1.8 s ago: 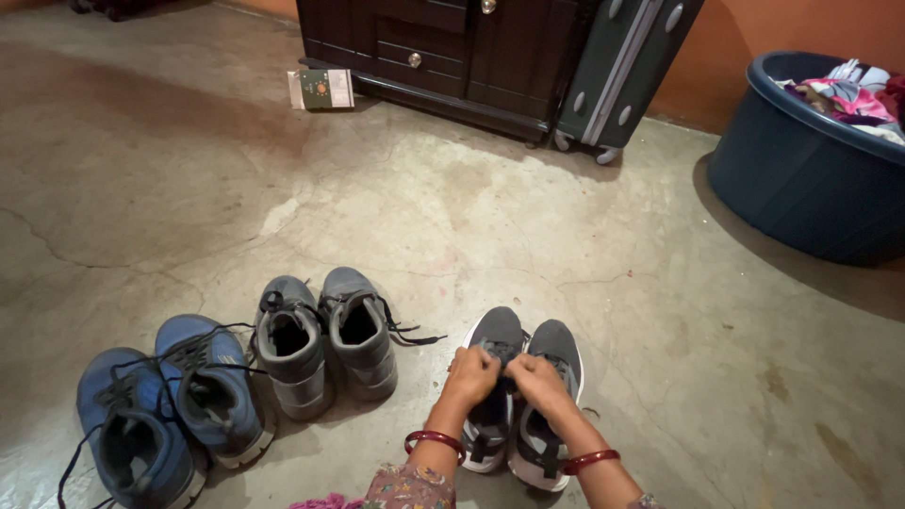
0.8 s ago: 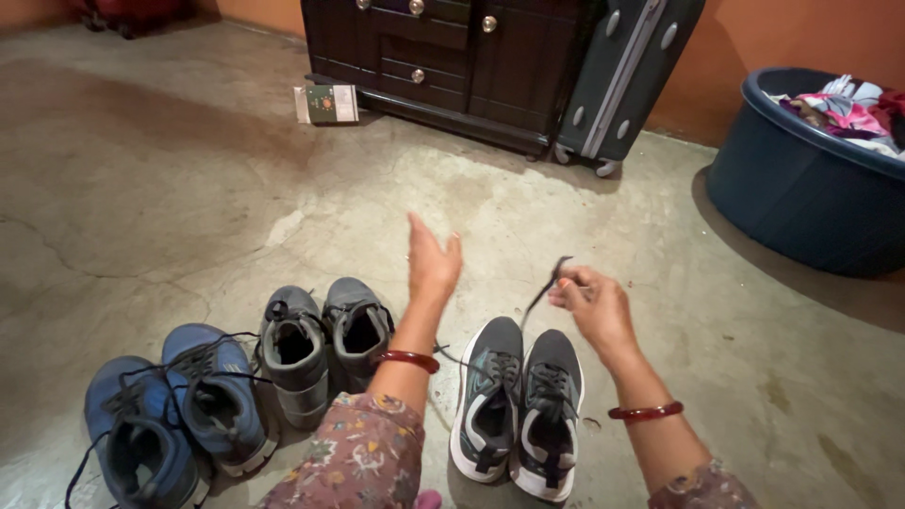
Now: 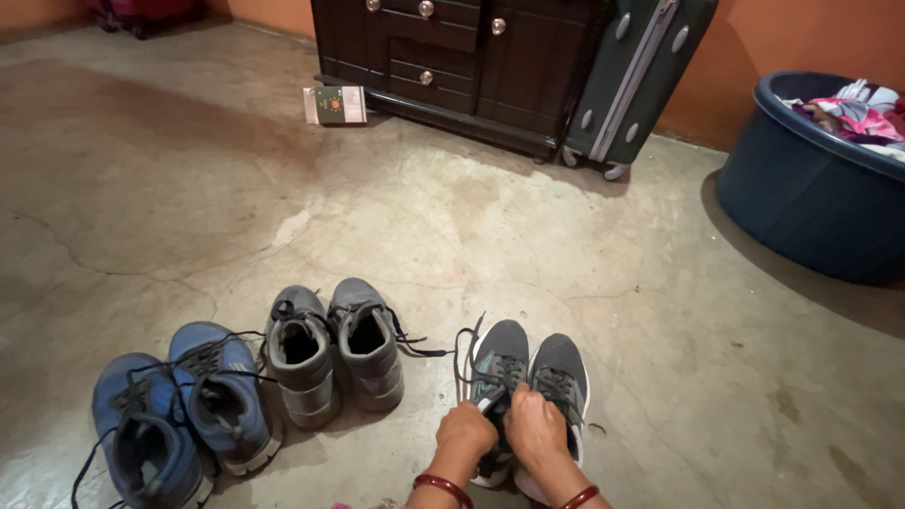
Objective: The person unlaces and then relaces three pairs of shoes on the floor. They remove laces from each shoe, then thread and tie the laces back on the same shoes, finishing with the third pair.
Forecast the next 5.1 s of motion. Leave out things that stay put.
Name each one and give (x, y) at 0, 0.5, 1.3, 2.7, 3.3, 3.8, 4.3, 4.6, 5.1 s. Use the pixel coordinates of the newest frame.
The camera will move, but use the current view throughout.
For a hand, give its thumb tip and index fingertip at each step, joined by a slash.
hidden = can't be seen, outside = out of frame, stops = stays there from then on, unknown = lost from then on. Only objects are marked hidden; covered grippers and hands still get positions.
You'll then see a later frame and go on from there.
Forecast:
dark grey sneaker with white sole: (493, 396) (471, 305) (453, 311) (468, 323) stops
dark grey sneaker with white sole: (557, 403) (557, 403) (544, 384) (556, 432) (555, 431) (555, 432) (561, 436) (558, 435) (556, 430)
left hand: (482, 429)/(474, 424) (456, 341)/(454, 340) (450, 321)/(441, 315) (530, 443)/(516, 399) (530, 434)/(529, 392) (530, 437)/(529, 395) (532, 438)/(526, 394) (539, 438)/(513, 407) (533, 435)/(523, 390)
right hand: (515, 409)/(523, 404) (510, 387)/(519, 366) (549, 410)/(575, 375) (543, 452)/(561, 437) (537, 399)/(549, 404) (571, 360)/(563, 371) (627, 326)/(617, 333) (566, 413)/(566, 418) (553, 398)/(548, 402)

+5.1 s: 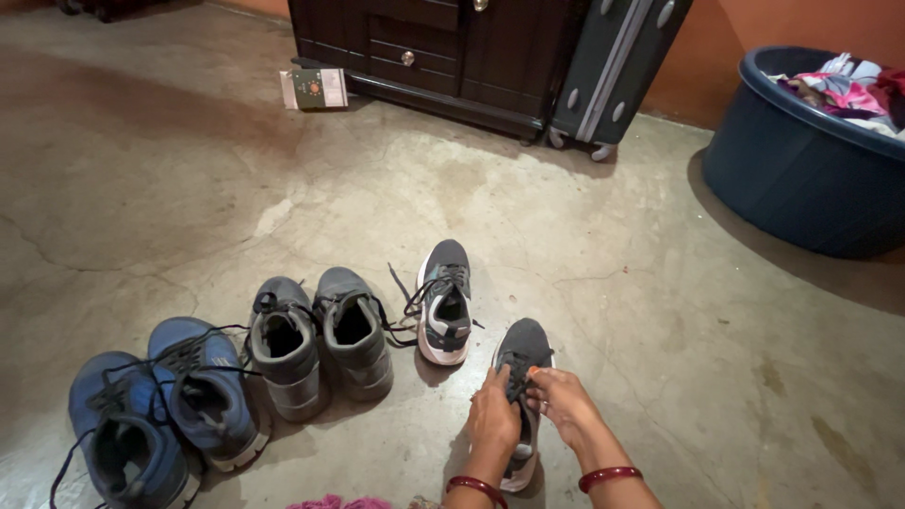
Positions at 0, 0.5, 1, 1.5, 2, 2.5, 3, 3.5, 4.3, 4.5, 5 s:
left hand: (512, 408)/(503, 365) (509, 405)/(501, 365) (511, 404)/(502, 367) (513, 398)/(511, 380) (510, 388)/(505, 383) (510, 389)/(506, 383) (512, 394)/(506, 381) (512, 395)/(505, 381) (510, 388)/(505, 382) stops
right hand: (532, 372)/(528, 376) (581, 333)/(577, 335) (590, 317)/(584, 319) (531, 396)/(531, 394) (519, 389)/(524, 384) (520, 390)/(528, 387) (528, 381)/(537, 388) (536, 384)/(529, 386) (522, 390)/(523, 386) stops

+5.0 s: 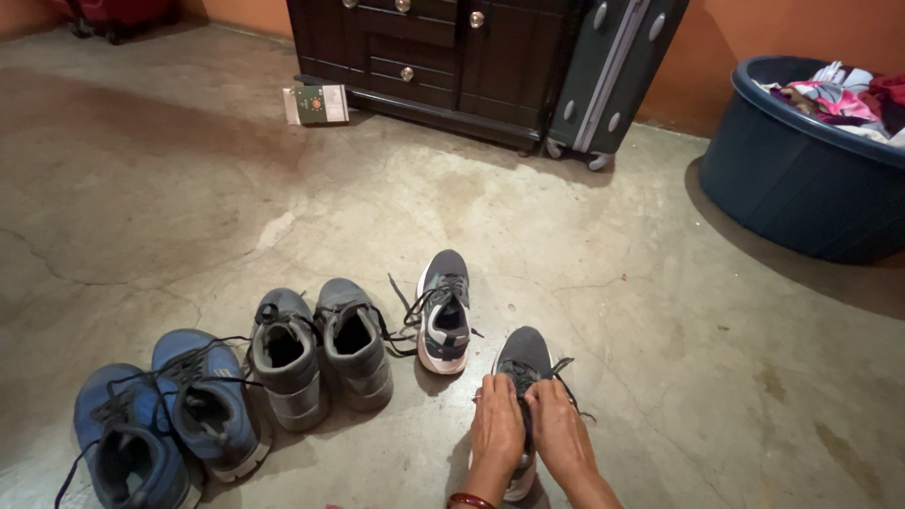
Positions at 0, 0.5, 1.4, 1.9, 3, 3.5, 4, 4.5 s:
right hand: (530, 396)/(534, 396) (527, 395)/(528, 390) (527, 391)/(531, 389) (527, 395)/(531, 394) (530, 396)/(532, 400) (544, 384)/(542, 398) (553, 368)/(550, 388) (553, 363)/(552, 387)

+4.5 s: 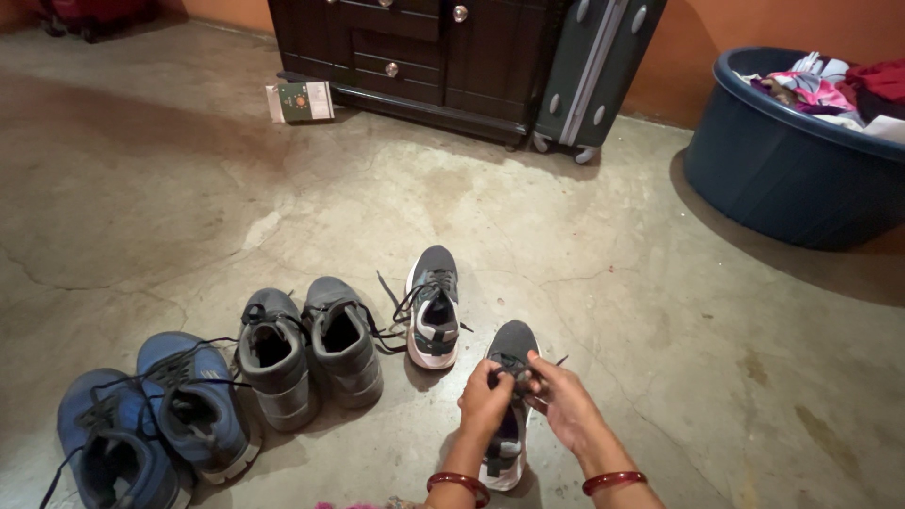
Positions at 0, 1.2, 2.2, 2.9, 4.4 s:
left hand: (509, 377)/(502, 374) (501, 338)/(487, 324) (495, 407)/(484, 387) (499, 408)/(493, 384) (461, 355)/(445, 326)
right hand: (537, 353)/(536, 376) (563, 364)/(563, 360) (508, 409)/(529, 378) (517, 413)/(539, 403) (520, 403)/(518, 364)

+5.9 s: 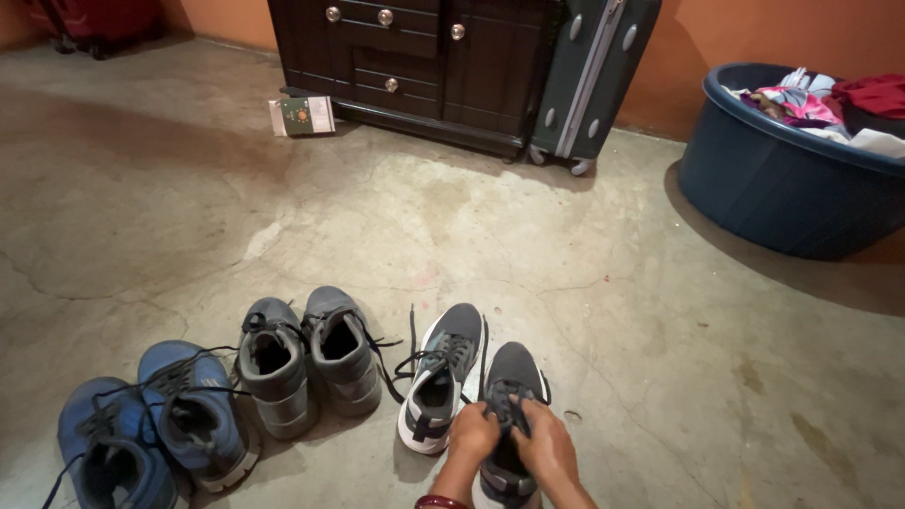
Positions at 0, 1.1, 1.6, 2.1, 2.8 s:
left hand: (494, 413)/(488, 408) (503, 388)/(496, 390) (532, 391)/(528, 383) (514, 387)/(514, 377) (503, 399)/(502, 385)
right hand: (514, 430)/(516, 394) (515, 416)/(520, 406) (520, 415)/(520, 403) (515, 402)/(515, 394) (510, 383)/(516, 388)

